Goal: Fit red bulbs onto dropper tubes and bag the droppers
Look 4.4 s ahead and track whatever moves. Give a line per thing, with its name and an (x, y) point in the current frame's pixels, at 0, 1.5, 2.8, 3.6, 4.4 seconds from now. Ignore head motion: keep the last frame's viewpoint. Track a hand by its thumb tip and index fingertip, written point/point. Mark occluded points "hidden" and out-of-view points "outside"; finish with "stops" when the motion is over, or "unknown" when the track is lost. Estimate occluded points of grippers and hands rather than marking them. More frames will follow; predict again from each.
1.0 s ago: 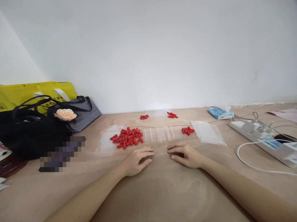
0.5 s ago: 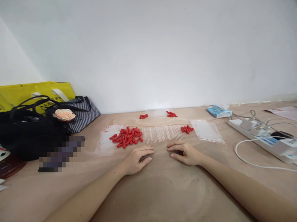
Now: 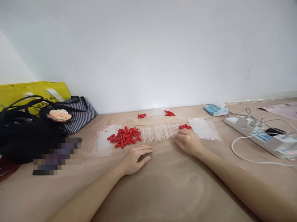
clear dropper tube: hidden hidden (152, 143) (154, 146) (157, 147)
left hand: (149, 158)/(154, 152) (151, 131)/(146, 131) (147, 145)/(152, 145) (152, 147)/(156, 147) (156, 149)/(161, 149)
right hand: (176, 138)/(173, 139) (169, 148)/(167, 147) (168, 143)/(165, 144) (163, 148)/(158, 146) (163, 150)/(162, 151)

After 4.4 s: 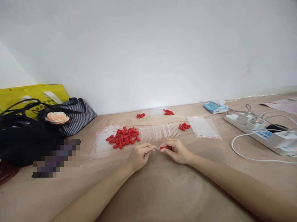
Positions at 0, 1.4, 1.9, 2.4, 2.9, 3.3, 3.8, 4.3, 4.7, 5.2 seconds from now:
red rubber bulb: (164, 148) (166, 147) (165, 148) (165, 135) (188, 117) (186, 122) (186, 124) (183, 124) stops
clear dropper tube: (155, 148) (156, 148) (156, 149) (156, 143) (194, 124) (193, 129) (192, 131) stops
red rubber bulb: hidden hidden hidden hidden hidden hidden hidden (186, 123) (185, 120) (165, 143)
left hand: (154, 150)/(159, 149) (155, 150)/(155, 153) (155, 151)/(155, 153) (157, 146)/(157, 153) (155, 148)/(156, 148) (154, 149)/(156, 150) (154, 149)/(156, 150) (153, 147)/(154, 147) (156, 131)/(152, 132) (156, 131)/(152, 130)
right hand: (162, 151)/(160, 152) (162, 151)/(161, 151) (162, 152)/(160, 153) (157, 143)/(158, 141) (190, 120)/(190, 120) (188, 124)/(188, 128) (188, 123)/(188, 123) (188, 126)/(187, 128) (186, 121)/(185, 123) (170, 147)/(163, 143)

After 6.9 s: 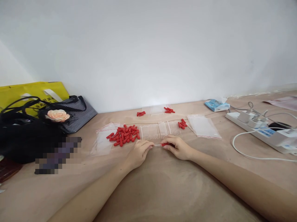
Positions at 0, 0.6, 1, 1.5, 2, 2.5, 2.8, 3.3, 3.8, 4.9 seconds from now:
red rubber bulb: (165, 144) (167, 147) (167, 147) (165, 146) (165, 147) (164, 148) (164, 146) (163, 148) (165, 135) (186, 120)
clear dropper tube: (156, 146) (157, 148) (158, 147) (157, 146) (157, 147) (157, 148) (157, 147) (156, 148) (156, 142) (189, 130)
right hand: (165, 146)/(161, 147) (164, 149)/(162, 151) (164, 150)/(163, 151) (164, 148)/(162, 146) (164, 148)/(162, 148) (162, 149)/(160, 149) (163, 149)/(161, 146) (161, 150)/(160, 150) (161, 140)/(162, 136) (185, 121)/(187, 121)

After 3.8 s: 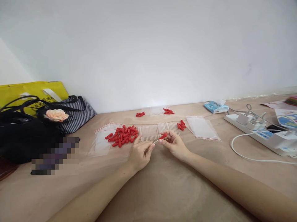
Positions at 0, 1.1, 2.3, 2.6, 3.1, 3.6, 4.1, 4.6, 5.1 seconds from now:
red rubber bulb: (164, 136) (186, 121) hidden hidden (185, 123) stops
clear dropper tube: (155, 142) (188, 131) hidden hidden (188, 132) stops
red rubber bulb: hidden hidden (184, 122) (171, 127) (163, 147) (163, 146) (162, 146) (163, 147) (164, 150)
clear dropper tube: hidden hidden hidden (154, 138) (153, 150) (154, 149) (154, 147) (155, 148) (156, 152)
left hand: (154, 146)/(155, 149) (155, 150)/(156, 152) (160, 127)/(157, 127) (154, 139)/(154, 141) (151, 151)/(152, 151) (152, 150)/(153, 151) (149, 147)/(150, 148) (153, 150)/(155, 150) (154, 152)/(158, 153)
right hand: (160, 141)/(161, 137) (185, 123)/(187, 122) (184, 124)/(186, 127) (173, 129)/(176, 132) (166, 150)/(163, 147) (164, 148)/(162, 147) (163, 147)/(158, 146) (163, 150)/(160, 149) (162, 154)/(162, 154)

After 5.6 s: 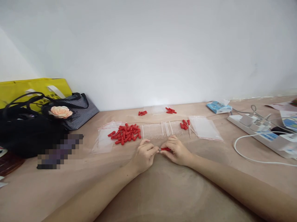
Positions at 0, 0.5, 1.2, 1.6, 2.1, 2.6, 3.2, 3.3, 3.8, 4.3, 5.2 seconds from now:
red rubber bulb: (165, 149) (168, 146) (175, 128) (189, 119) (189, 122) stops
clear dropper tube: (158, 150) (158, 148) (164, 137) (193, 129) stops
red rubber bulb: hidden hidden hidden hidden hidden (182, 124) (176, 140) (175, 143) (175, 144) (174, 143) (168, 141)
clear dropper tube: hidden hidden hidden hidden hidden hidden hidden hidden hidden (162, 121) (160, 142)
left hand: (156, 150)/(160, 152) (156, 149)/(157, 150) (157, 150)/(157, 147) (156, 149)/(157, 149) (156, 149)/(157, 149) (156, 149)/(157, 149) (156, 131)/(155, 132) (159, 129)/(157, 130) (163, 126)/(158, 124) (161, 124)/(160, 126) (154, 142)/(159, 143)
right hand: (161, 151)/(162, 152) (165, 150)/(166, 149) (174, 124)/(174, 125) (189, 118)/(188, 118) (189, 120)/(190, 119) (179, 126)/(182, 126) (176, 141)/(176, 142) (175, 146)/(176, 146) (174, 146)/(175, 147) (174, 144)/(174, 145) (167, 143)/(162, 140)

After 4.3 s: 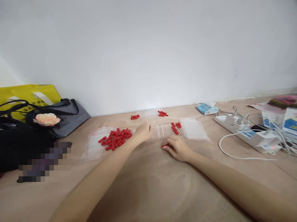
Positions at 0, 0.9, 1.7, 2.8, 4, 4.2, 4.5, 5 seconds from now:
red rubber bulb: (164, 146) (158, 145) (159, 149) (158, 148) hidden hidden hidden hidden
clear dropper tube: (153, 125) (150, 146) (151, 149) (151, 150) hidden hidden hidden hidden
left hand: (152, 128)/(151, 130) (144, 146)/(149, 147) (144, 151)/(152, 150) (148, 151)/(150, 154) (149, 152)/(152, 154) (149, 145)/(149, 148) (159, 131)/(156, 133) (160, 129)/(157, 129)
right hand: (164, 148)/(165, 148) (157, 147)/(152, 144) (156, 152)/(155, 152) (156, 150)/(153, 150) (174, 129)/(177, 129) (174, 132)/(178, 133) (175, 131)/(179, 132) (176, 131)/(178, 131)

